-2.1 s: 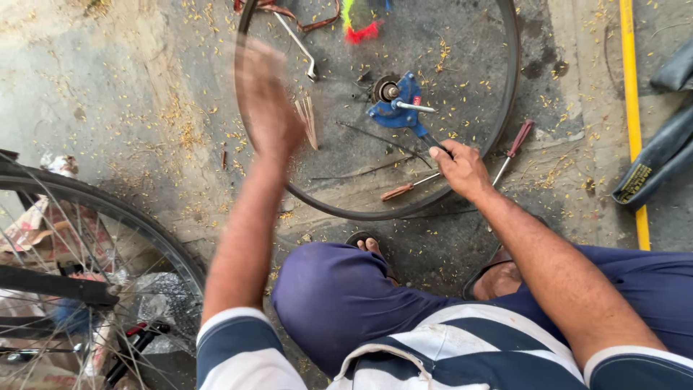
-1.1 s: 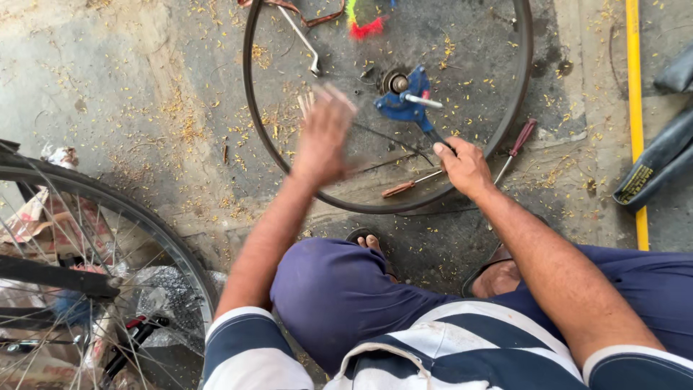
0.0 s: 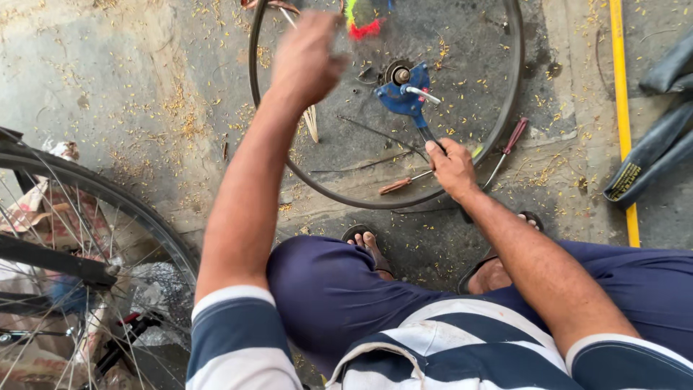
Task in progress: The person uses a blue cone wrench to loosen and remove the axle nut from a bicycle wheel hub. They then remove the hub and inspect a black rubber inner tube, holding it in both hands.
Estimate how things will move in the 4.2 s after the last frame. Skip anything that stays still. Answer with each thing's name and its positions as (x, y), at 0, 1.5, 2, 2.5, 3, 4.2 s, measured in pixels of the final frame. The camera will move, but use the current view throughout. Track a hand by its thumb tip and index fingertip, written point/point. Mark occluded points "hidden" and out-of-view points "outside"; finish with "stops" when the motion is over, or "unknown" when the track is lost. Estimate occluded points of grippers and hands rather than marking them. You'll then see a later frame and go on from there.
spoked bicycle wheel without tire: (387, 74) (398, 67) (403, 68) (400, 71) (408, 68) (414, 100)
blue wrench with black handle: (406, 97) (415, 94) (418, 93) (415, 97) (425, 92) (426, 130)
round metal freewheel sprocket: (400, 74) (400, 74) (400, 74) (400, 74) (400, 74) (428, 112)
left hand: (337, 56)/(334, 24) (344, 127)/(369, 77) (353, 110)/(340, 61) (326, 105)/(343, 43) (389, 132)/(382, 73) (416, 94)/(408, 86)
right hand: (426, 140)/(430, 159) (431, 137)/(434, 150) (430, 138)/(435, 152) (434, 142)/(438, 149) (429, 140)/(428, 155) (432, 171)/(447, 179)

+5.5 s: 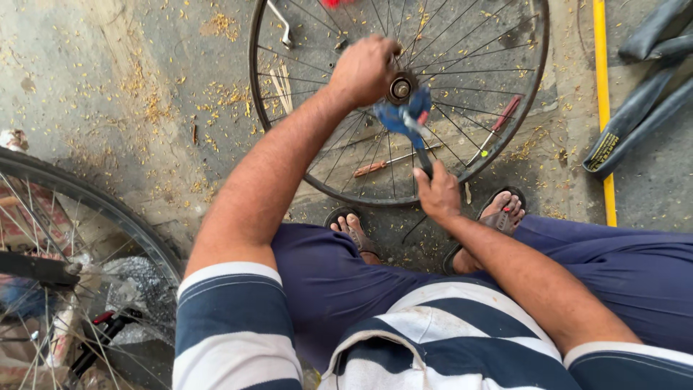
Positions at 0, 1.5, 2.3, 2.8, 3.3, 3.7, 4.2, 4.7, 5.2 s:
spoked bicycle wheel without tire: (398, 78) (402, 79) (401, 87) (396, 95) (393, 90) (400, 81) stops
blue wrench with black handle: (405, 116) (382, 220) stops
left hand: (403, 71)/(400, 56) (388, 92)/(377, 89) (396, 85)/(380, 59) (392, 89)/(383, 81) (384, 84)/(377, 74) (380, 88)/(372, 60) (381, 96)/(372, 66) (383, 81)/(373, 53) (395, 82)/(386, 59)
right hand: (410, 162)/(426, 167) (405, 75)/(431, 51) (416, 64)/(429, 48) (410, 86)/(414, 87) (405, 84)/(415, 65) (406, 77)/(422, 51) (409, 72)/(424, 49) (409, 84)/(422, 63) (402, 95)/(419, 64)

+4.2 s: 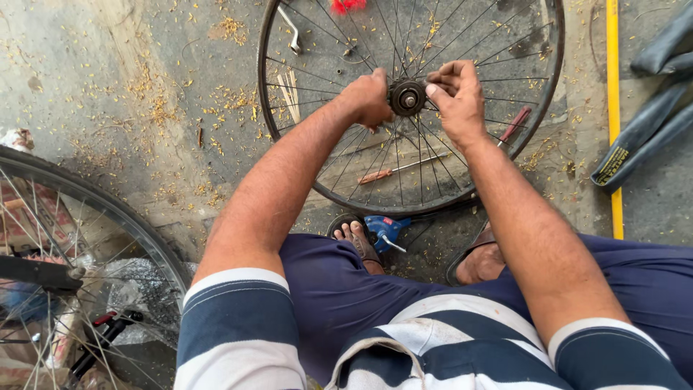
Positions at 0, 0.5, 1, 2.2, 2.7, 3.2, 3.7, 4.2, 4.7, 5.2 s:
spoked bicycle wheel without tire: (409, 87) (409, 86) (409, 89) (394, 76) outside outside outside outside outside outside
round metal freewheel sprocket: (407, 99) (405, 98) (408, 99) (537, 119) (490, 113) (437, 107) stops
left hand: (389, 104)/(380, 73) (391, 88)/(382, 61) (403, 90)/(395, 67) (258, 95)/(261, 110) outside outside outside outside outside unknown
right hand: (419, 81)/(434, 58) (418, 93)/(431, 72) (411, 104)/(429, 73) (572, 87)/(529, 98) (457, 61)/(469, 64) outside outside (548, 20)/(568, 11) outside (456, 61)/(461, 65)

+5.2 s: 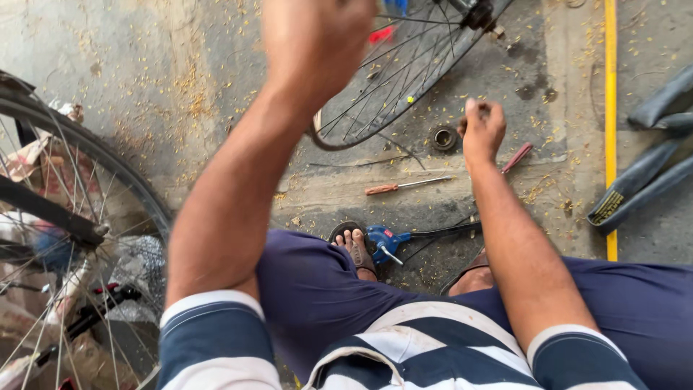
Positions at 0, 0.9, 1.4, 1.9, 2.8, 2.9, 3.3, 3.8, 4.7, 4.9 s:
spoked bicycle wheel without tire: outside (234, 6) (223, 7) (295, 9) (340, 79) (345, 77) (342, 81) stops
black rubber inner tube: (650, 168) (650, 168) (650, 168) (650, 168) (657, 141) (652, 137) (652, 134) outside (565, 97) (558, 96)
small dark metal axle part: (372, 75) (371, 69) (422, 82) (483, 97) hidden hidden hidden hidden hidden hidden
right hand: (469, 99)/(474, 104) (380, 97)/(373, 87) (365, 104)/(362, 102) (453, 132)/(450, 127) (649, 98)/(645, 118) (636, 83)/(634, 102) (622, 93)/(627, 107) (650, 153)/(669, 141) (602, 81)/(591, 68) (600, 80)/(594, 68)

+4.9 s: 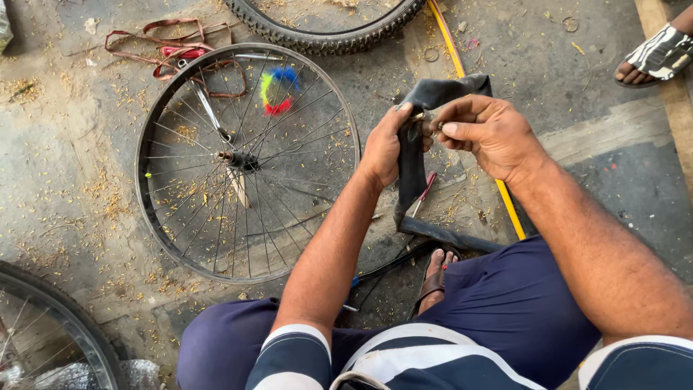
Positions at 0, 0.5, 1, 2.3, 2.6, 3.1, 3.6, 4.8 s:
black rubber inner tube: (414, 149) (416, 153) (419, 155) (426, 115) (427, 155) (431, 161) (429, 162) (451, 159)
left hand: (404, 105)/(418, 113) (413, 108)/(428, 115) (419, 109)/(429, 122) (441, 123)/(414, 100) (433, 119)/(418, 108) (421, 109)/(436, 123) (425, 111)/(442, 124) (408, 110)/(424, 123)
right hand: (450, 123)/(443, 116) (451, 122)/(446, 117) (451, 121)/(445, 117) (471, 109)/(466, 101) (444, 129)/(444, 116) (443, 126)/(442, 113) (441, 129)/(443, 118) (416, 149)/(435, 133)

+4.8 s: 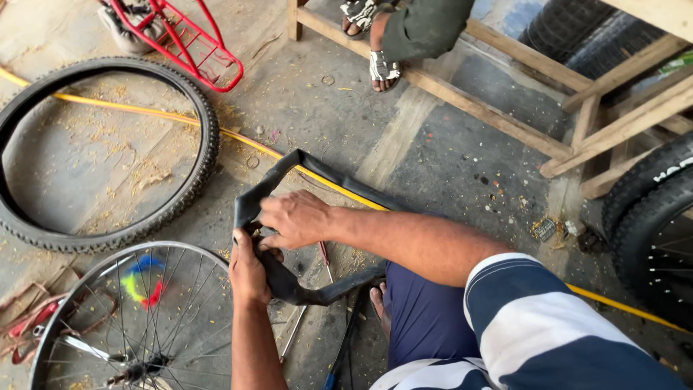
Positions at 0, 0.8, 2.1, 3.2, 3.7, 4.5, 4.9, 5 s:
black rubber inner tube: (265, 255) (275, 256) (278, 258) stops
left hand: (236, 230)/(262, 225) (241, 228)/(266, 224) (247, 224)/(272, 220) (246, 221)/(272, 220) (246, 219)/(272, 215) (248, 219)/(273, 216) stops
right hand: (264, 251)/(270, 228) (277, 222)/(271, 218) (267, 222)/(263, 215) (266, 229)/(260, 219) (262, 228)/(264, 213) (269, 222)/(265, 217) (258, 224)/(274, 212) (257, 228)/(267, 215)

